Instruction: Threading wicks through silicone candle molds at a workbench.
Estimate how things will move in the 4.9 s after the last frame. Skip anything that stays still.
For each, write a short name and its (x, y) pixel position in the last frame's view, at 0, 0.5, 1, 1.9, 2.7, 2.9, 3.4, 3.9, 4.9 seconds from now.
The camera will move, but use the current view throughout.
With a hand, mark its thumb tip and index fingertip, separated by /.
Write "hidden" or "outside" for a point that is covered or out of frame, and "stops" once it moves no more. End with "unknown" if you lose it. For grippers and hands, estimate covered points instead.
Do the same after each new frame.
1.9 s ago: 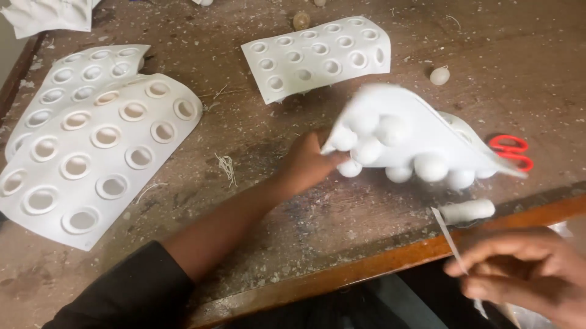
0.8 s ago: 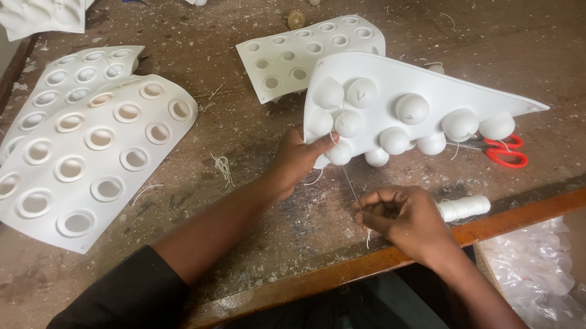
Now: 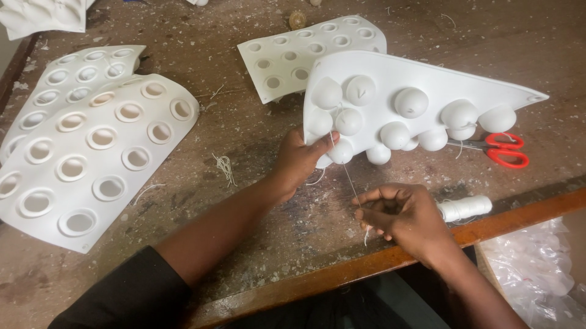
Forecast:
white silicone sphere mold: (407, 102) (418, 125) (428, 146) (411, 182) (423, 185) (431, 177) (425, 182) (403, 176) (409, 185)
long metal needle: (352, 185) (355, 178) hidden hidden (356, 131) (361, 130) (373, 129) (384, 127) (378, 135)
white wick string: (366, 237) (369, 219) hidden hidden (358, 123) hidden hidden hidden hidden
left hand: (336, 137)/(337, 137) (340, 149)/(338, 138) (342, 168)/(347, 154) (341, 162)/(349, 153) (341, 158)/(365, 136) (349, 162)/(360, 149) (369, 148)/(380, 132) (316, 154)/(313, 105) (302, 129)/(370, 108)
right hand: (357, 213)/(358, 208) (359, 199)/(358, 192) (357, 174)/(360, 154) (480, 271)/(481, 265) (372, 134)/(366, 117) (372, 156)/(360, 146) (384, 133)/(379, 128) (389, 125)/(386, 126) (390, 130)/(385, 131)

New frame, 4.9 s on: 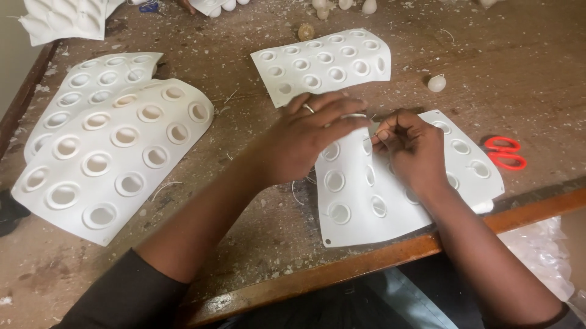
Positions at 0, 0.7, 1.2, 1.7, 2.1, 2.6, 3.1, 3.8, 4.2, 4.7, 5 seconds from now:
white silicone sphere mold: (398, 181) (389, 191) (384, 186) (386, 187) (380, 189) stops
long metal needle: (371, 137) (346, 157) (350, 152) (366, 146) (332, 149) hidden hidden (272, 134) (252, 162) (248, 161) (249, 158)
white wick string: hidden (362, 125) (358, 145) (352, 155) hidden hidden hidden hidden hidden hidden hidden
white wick string: hidden hidden hidden hidden hidden (219, 154) (225, 159) (240, 163) (238, 167) stops
left hand: (301, 130)/(363, 112) (308, 191)/(333, 170) (309, 195)/(329, 170) (310, 189)/(325, 174) (310, 166)/(325, 146) (217, 129)/(221, 127) (227, 162)/(231, 157) (249, 181)/(248, 177) (250, 167)/(245, 164) (247, 165)/(247, 168) (245, 166)/(244, 171)
right hand: (382, 133)/(377, 133) (374, 146)/(365, 144) (377, 135)/(372, 138) (394, 127)/(396, 126) (367, 124)/(359, 125) (273, 172)/(266, 169) (271, 180)/(257, 184) (273, 131)/(270, 131) (260, 161)/(253, 158) (258, 161)/(251, 143) (265, 162)/(249, 159)

